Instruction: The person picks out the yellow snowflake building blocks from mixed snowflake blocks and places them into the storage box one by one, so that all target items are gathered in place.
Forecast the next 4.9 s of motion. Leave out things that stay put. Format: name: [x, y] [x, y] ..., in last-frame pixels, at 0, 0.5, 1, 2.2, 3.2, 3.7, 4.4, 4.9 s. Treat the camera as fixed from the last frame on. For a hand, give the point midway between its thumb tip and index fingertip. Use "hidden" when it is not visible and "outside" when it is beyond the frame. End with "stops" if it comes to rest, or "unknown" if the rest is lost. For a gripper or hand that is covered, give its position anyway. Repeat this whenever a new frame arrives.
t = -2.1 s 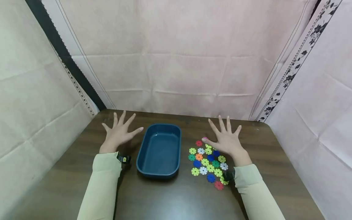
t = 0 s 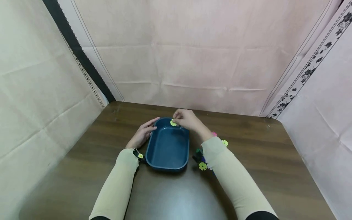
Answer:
yellow snowflake block: [173, 122] [159, 129] [162, 134] stops
right hand: [172, 120] [158, 126] [162, 131] [160, 121] [217, 138] [216, 140] [217, 140] [218, 138]

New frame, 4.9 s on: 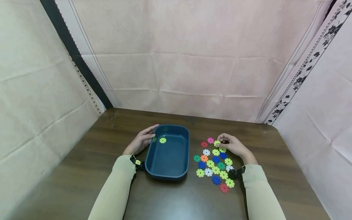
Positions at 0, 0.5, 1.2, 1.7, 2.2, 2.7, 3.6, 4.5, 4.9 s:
yellow snowflake block: [217, 144] [218, 141] [206, 125] [170, 120] [168, 132] [171, 138] [170, 140] stops
right hand: [216, 143] [216, 141] [206, 124] [169, 119] [166, 129] [168, 135] [168, 135] [167, 134] [166, 133]

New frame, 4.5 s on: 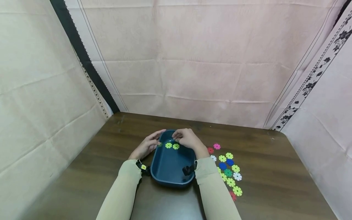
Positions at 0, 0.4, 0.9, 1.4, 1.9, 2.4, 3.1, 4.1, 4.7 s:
right hand: [173, 138] [172, 137] [172, 136] [173, 131] [196, 131] [228, 146] [228, 153] stops

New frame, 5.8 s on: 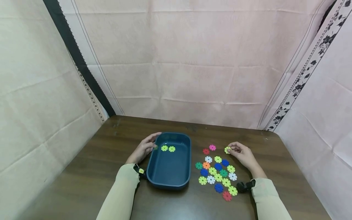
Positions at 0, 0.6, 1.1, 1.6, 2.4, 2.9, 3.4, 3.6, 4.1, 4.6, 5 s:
yellow snowflake block: [228, 150] [222, 143] [180, 138] [179, 144] [179, 148] stops
right hand: [226, 148] [221, 141] [179, 136] [176, 142] [176, 146] [176, 143] [179, 137] [184, 136] [199, 137] [203, 133] [208, 140]

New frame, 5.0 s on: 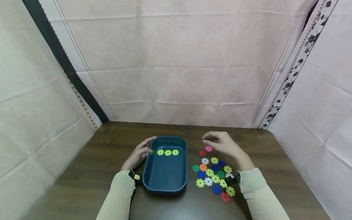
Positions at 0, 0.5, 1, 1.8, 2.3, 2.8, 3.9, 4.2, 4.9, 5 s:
yellow snowflake block: [215, 161] [215, 161] [214, 160] [214, 160] [215, 158] [217, 155] [217, 152] [217, 153] [213, 148] [207, 143]
right hand: [202, 142] [216, 156] [214, 160] [214, 160] [215, 158] [215, 156] [216, 152] [216, 152] [211, 147] [207, 142]

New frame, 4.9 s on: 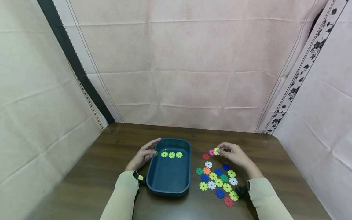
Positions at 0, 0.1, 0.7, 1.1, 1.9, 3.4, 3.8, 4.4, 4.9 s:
yellow snowflake block: [217, 151] [211, 146] [163, 142] [163, 157] [164, 161] stops
right hand: [215, 150] [211, 145] [164, 140] [161, 155] [162, 158] [162, 156] [159, 148] [173, 143] [194, 153]

